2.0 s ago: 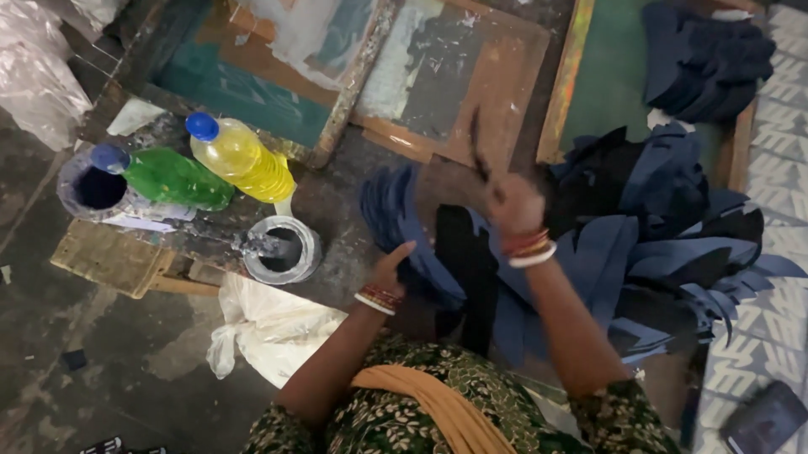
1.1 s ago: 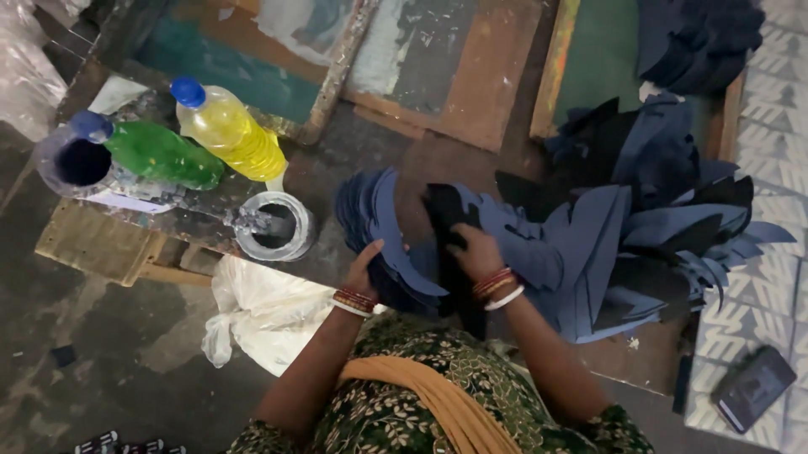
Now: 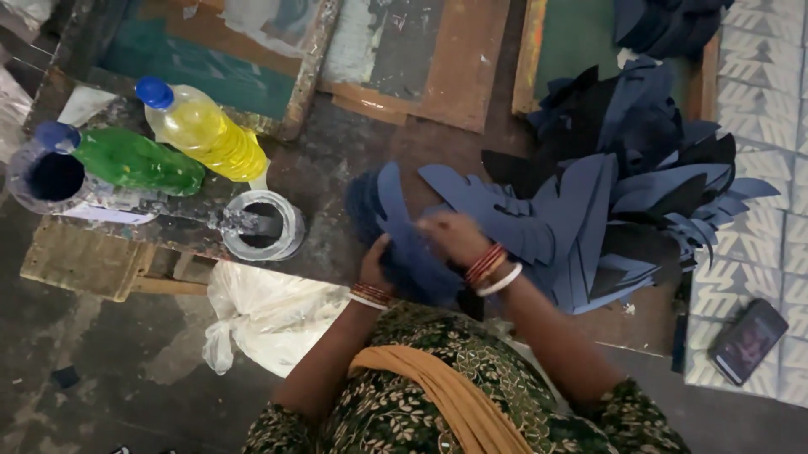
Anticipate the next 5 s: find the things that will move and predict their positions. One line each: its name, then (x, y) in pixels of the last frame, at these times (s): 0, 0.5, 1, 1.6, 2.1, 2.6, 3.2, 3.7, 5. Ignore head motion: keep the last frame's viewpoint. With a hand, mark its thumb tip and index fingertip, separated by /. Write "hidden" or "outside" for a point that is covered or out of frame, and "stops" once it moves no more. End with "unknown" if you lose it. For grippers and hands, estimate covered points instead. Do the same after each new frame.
thick stack of navy fabric cutouts: (396, 232) (399, 237) (397, 242) (403, 227) (411, 184) (420, 223) (428, 200) (422, 204) (412, 218)
left hand: (387, 234)/(406, 234) (379, 227)/(409, 219) (417, 262)/(415, 221) (364, 245)/(364, 215) (373, 216)/(347, 156) (360, 242)/(369, 212) (385, 231)/(380, 202) (386, 232)/(381, 201) (376, 239)/(376, 204)
right hand: (424, 227)/(425, 217) (480, 191)/(469, 182) (427, 237)/(399, 204) (436, 231)/(418, 200) (423, 218)/(428, 169) (444, 240)/(449, 199) (453, 208)/(464, 203) (455, 202)/(456, 188) (451, 223)/(433, 192)

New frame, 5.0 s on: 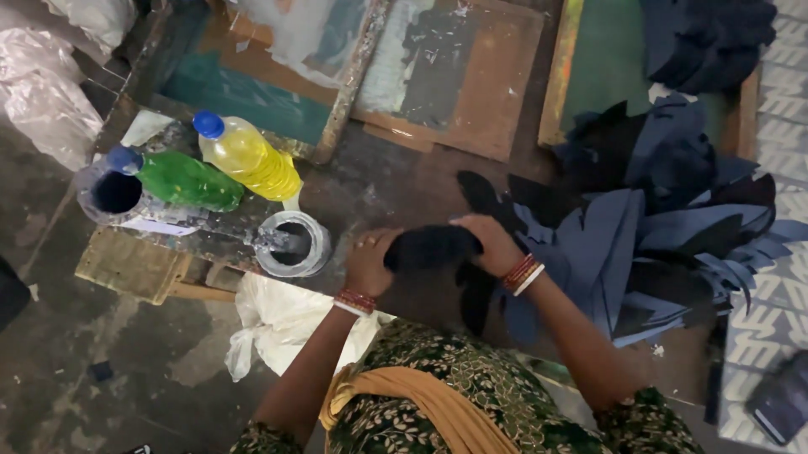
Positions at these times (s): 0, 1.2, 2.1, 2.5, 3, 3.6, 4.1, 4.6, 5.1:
thick stack of navy fabric cutouts: (432, 247) (421, 228) (466, 130) (646, 22) (641, 49) (633, 43) stops
slim stack of blue fabric cutouts: hidden hidden hidden hidden hidden hidden (449, 227) (431, 235) (391, 251)
left hand: (396, 265)/(398, 231) (391, 251)/(391, 216) (393, 251)/(367, 228) (390, 272)/(371, 259) (386, 276)/(368, 264) (397, 256)/(377, 238) (475, 248)/(444, 210) (414, 214)/(445, 220) (387, 231)/(394, 221)
right hand: (471, 252)/(454, 222) (460, 235)/(448, 203) (493, 156)/(501, 118) (639, 23)/(684, 13) (629, 62)/(675, 34) (482, 209)/(507, 198) (456, 213)/(458, 203) (440, 281)/(450, 240) (454, 265)/(458, 249)

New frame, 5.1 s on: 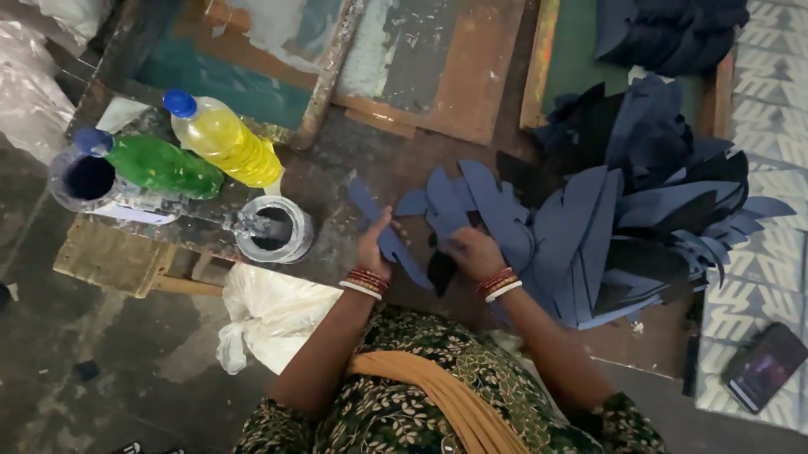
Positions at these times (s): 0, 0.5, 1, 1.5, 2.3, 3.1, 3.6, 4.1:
slim stack of blue fabric cutouts: (389, 237) (397, 242) (404, 248) (402, 250) (378, 250) (380, 239) (387, 239) (405, 247)
left hand: (385, 217)/(390, 207) (392, 219)/(403, 211) (402, 221)/(409, 231) (396, 224)/(407, 225) (376, 227)/(388, 228) (387, 227)/(391, 215) (387, 222)/(397, 215) (408, 230)/(421, 231)
right hand: (452, 250)/(455, 234) (462, 239)/(463, 222) (436, 233)/(457, 197) (448, 221)/(466, 207) (410, 249)/(389, 237) (459, 224)/(457, 211) (474, 207)/(475, 196) (437, 237)/(424, 237)

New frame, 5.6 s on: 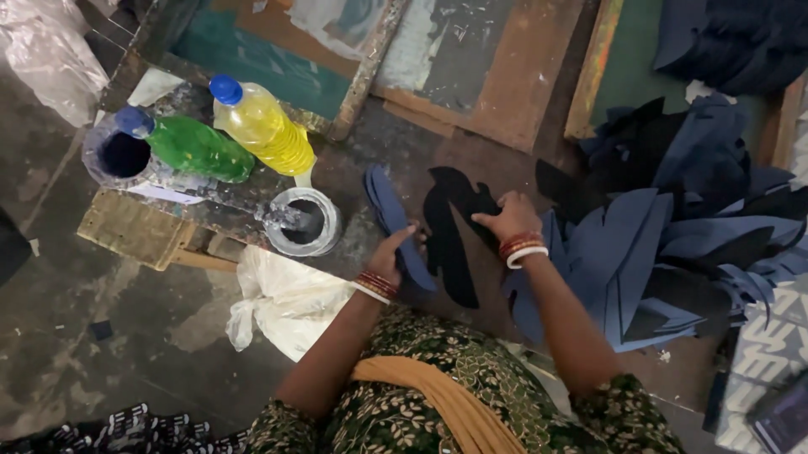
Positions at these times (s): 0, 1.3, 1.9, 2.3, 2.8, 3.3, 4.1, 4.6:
slim stack of blue fabric cutouts: (398, 227) (392, 236) (409, 224) (437, 221) (444, 222) (419, 229) (398, 263) (427, 253)
left hand: (410, 228)/(417, 226) (395, 233)/(404, 229) (397, 221)/(422, 207) (436, 227)/(452, 224) (445, 225)/(458, 226) (425, 230)/(437, 232) (410, 263)/(414, 258) (435, 247)/(444, 246)
right hand: (478, 212)/(505, 200) (430, 232)/(447, 234) (476, 197)/(486, 183) (519, 263)/(508, 236) (498, 233)/(518, 207) (535, 220)/(539, 206) (475, 267)/(477, 247) (454, 283)/(443, 259)

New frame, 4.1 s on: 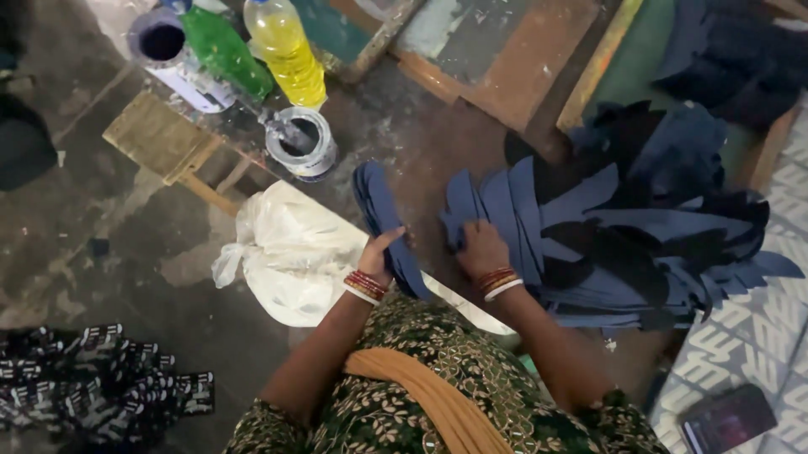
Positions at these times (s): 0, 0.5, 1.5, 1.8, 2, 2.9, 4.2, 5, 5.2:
slim stack of blue fabric cutouts: (388, 230) (417, 225) (424, 206) (419, 198) (414, 195) (405, 202) stops
left hand: (399, 231)/(404, 228) (426, 220)/(435, 221) (419, 174)/(443, 191) (420, 192)/(434, 199) (419, 194)/(430, 198) (412, 196)/(420, 201) (416, 196)/(424, 200) (405, 193)/(416, 201) (401, 185)/(418, 195)
right hand: (462, 249)/(467, 230) (439, 257)/(432, 233) (466, 209)/(468, 193) (460, 251)/(474, 217) (436, 242)/(458, 227) (444, 207)/(470, 203) (462, 227)/(464, 227) (455, 196)/(470, 188) (457, 183)/(464, 171)

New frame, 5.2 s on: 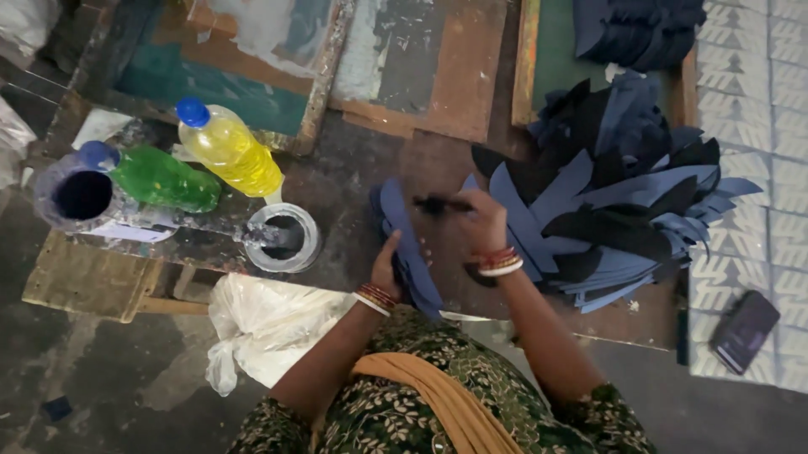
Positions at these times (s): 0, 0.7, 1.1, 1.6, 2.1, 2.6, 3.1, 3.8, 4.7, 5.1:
slim stack of blue fabric cutouts: (407, 246) (416, 243) (415, 248) (418, 252) (428, 246) (434, 246) (447, 246) (443, 244) (424, 243) (428, 262)
left hand: (397, 233)/(415, 237) (421, 245)/(428, 241) (417, 244)/(427, 244) (405, 236)/(431, 243) (434, 248)/(445, 245) (437, 250)/(451, 245) (447, 243)/(459, 243) (446, 246)/(462, 246) (417, 237)/(437, 238) (417, 238)/(436, 237)
right hand: (450, 216)/(452, 202) (482, 232)/(490, 225) (460, 227)/(472, 209) (469, 222)/(469, 220) (506, 237)/(507, 222) (601, 233)/(612, 215) (467, 251)/(474, 246) (455, 256)/(454, 244) (473, 280)/(478, 249) (468, 244)/(461, 240)

